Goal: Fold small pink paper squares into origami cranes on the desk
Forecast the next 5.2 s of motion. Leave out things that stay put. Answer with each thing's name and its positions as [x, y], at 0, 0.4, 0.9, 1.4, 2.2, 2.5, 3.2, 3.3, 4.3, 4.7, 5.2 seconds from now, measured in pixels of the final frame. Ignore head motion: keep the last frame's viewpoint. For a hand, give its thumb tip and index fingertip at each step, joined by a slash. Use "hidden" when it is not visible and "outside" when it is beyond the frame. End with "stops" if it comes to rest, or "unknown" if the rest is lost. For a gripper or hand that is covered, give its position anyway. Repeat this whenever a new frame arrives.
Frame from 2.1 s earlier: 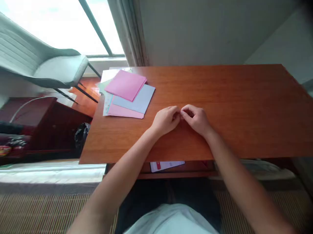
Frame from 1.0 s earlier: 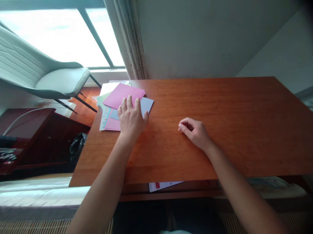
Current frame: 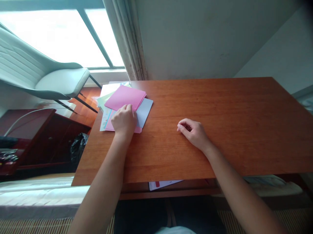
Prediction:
pink paper square: [125, 97] [126, 97] [127, 97] [127, 98] [169, 123] [174, 131] [174, 131] [175, 132] [181, 133] stops
left hand: [134, 111]/[132, 110] [135, 112]/[132, 109] [130, 112]/[129, 113] [134, 114]/[128, 116] [162, 139]/[164, 140] [168, 150]/[170, 149] [167, 150]/[169, 150] [167, 150]/[169, 150] [185, 164]/[187, 145] [189, 168]/[188, 146] [188, 166]/[187, 145]
right hand: [179, 126]/[179, 130] [179, 126]/[179, 130] [179, 126]/[179, 130] [179, 127]/[178, 130] [187, 136]/[183, 128] [185, 151]/[180, 142] [193, 147]/[187, 140] [194, 146]/[188, 138] [194, 136]/[191, 132] [193, 138]/[193, 128] [192, 138]/[192, 135]

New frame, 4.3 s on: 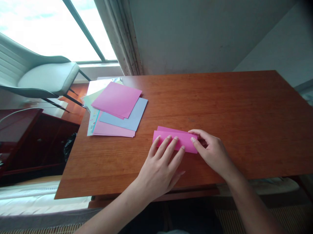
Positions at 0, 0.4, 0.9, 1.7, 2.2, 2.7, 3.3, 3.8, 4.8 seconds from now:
left hand: [183, 171]/[184, 149] [187, 174]/[186, 149] [185, 172]/[185, 149] [180, 163]/[182, 143] [162, 139]/[161, 132] [161, 137]/[158, 134] [160, 137]/[161, 132] stops

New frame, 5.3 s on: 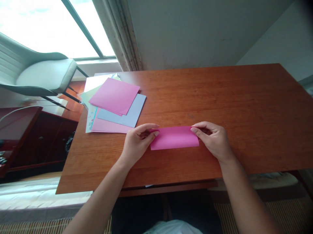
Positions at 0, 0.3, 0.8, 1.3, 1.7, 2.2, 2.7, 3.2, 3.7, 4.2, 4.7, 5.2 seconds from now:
left hand: [160, 134]/[159, 128] [159, 134]/[159, 129] [159, 134]/[159, 129] [159, 134]/[159, 129] [159, 134]/[159, 129] [160, 133]/[159, 128] [158, 134]/[157, 133] [152, 133]/[156, 135] [153, 133]/[155, 133] [156, 131]/[165, 133] [160, 133]/[166, 134] [164, 132]/[164, 138]
right hand: [191, 129]/[192, 130] [191, 130]/[192, 129] [191, 130]/[191, 130] [191, 130]/[192, 130] [191, 130]/[192, 129] [191, 130]/[191, 129] [191, 131]/[190, 130] [186, 129]/[186, 133] [185, 130]/[187, 133] [185, 129]/[180, 132] [182, 131]/[178, 135] [175, 129]/[174, 132]

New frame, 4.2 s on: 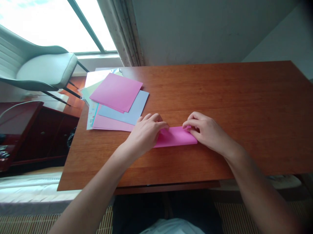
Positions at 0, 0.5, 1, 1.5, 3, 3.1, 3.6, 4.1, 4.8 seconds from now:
pink paper square: [176, 136] [175, 137] [174, 138] [175, 133] [175, 137] [175, 137] [171, 137] [172, 133] [169, 133]
left hand: [159, 129]/[168, 131] [163, 131]/[169, 133] [167, 131]/[167, 136] [171, 139]/[173, 138] [167, 143]/[171, 135] [163, 145]/[169, 134] [154, 155]/[163, 142] [164, 149]/[168, 147] [160, 144]/[162, 144]
right hand: [189, 128]/[183, 131] [186, 130]/[181, 134] [178, 128]/[177, 131] [175, 135]/[175, 136] [180, 137]/[179, 135] [180, 137]/[179, 135] [182, 137]/[179, 135] [177, 146]/[176, 144] [191, 139]/[185, 140]

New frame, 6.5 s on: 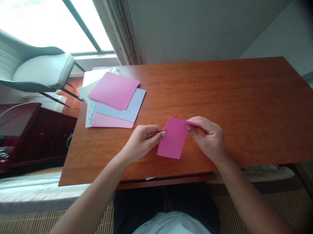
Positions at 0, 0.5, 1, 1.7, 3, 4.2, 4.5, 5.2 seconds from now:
pink paper square: [174, 135] [175, 126] [178, 116] [173, 118] [174, 128] [174, 124] [176, 126] [177, 124]
left hand: [168, 135]/[166, 140] [170, 127]/[166, 133] [171, 118]/[168, 123] [167, 117]/[164, 112] [169, 122]/[169, 121] [167, 118]/[163, 117] [163, 121]/[164, 122] [167, 121]/[164, 119]
right hand: [187, 127]/[184, 126] [185, 118]/[185, 105] [184, 115]/[183, 111] [181, 119]/[180, 120] [175, 117]/[174, 119] [181, 115]/[182, 118] [181, 117]/[182, 121] [183, 114]/[183, 118]

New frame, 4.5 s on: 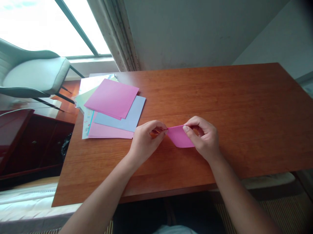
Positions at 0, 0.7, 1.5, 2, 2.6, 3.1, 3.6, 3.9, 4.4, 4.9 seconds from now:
pink paper square: [179, 136] [180, 135] [175, 137] [176, 136] [177, 134] [180, 131] [181, 129] [180, 128] [178, 137] [179, 138]
left hand: [165, 132]/[166, 132] [170, 132]/[166, 129] [167, 126]/[161, 130] [168, 127]/[167, 130] [170, 128]/[168, 133] [172, 132]/[168, 141] [172, 134]/[165, 145] [172, 134]/[164, 146] [170, 132]/[172, 130] [169, 133]/[169, 131]
right hand: [185, 128]/[186, 131] [186, 125]/[186, 128] [184, 127]/[185, 130] [185, 127]/[186, 130] [187, 125]/[188, 127] [192, 122]/[194, 124] [193, 122]/[195, 124] [191, 121]/[192, 122] [183, 126]/[184, 128] [182, 126]/[183, 128]

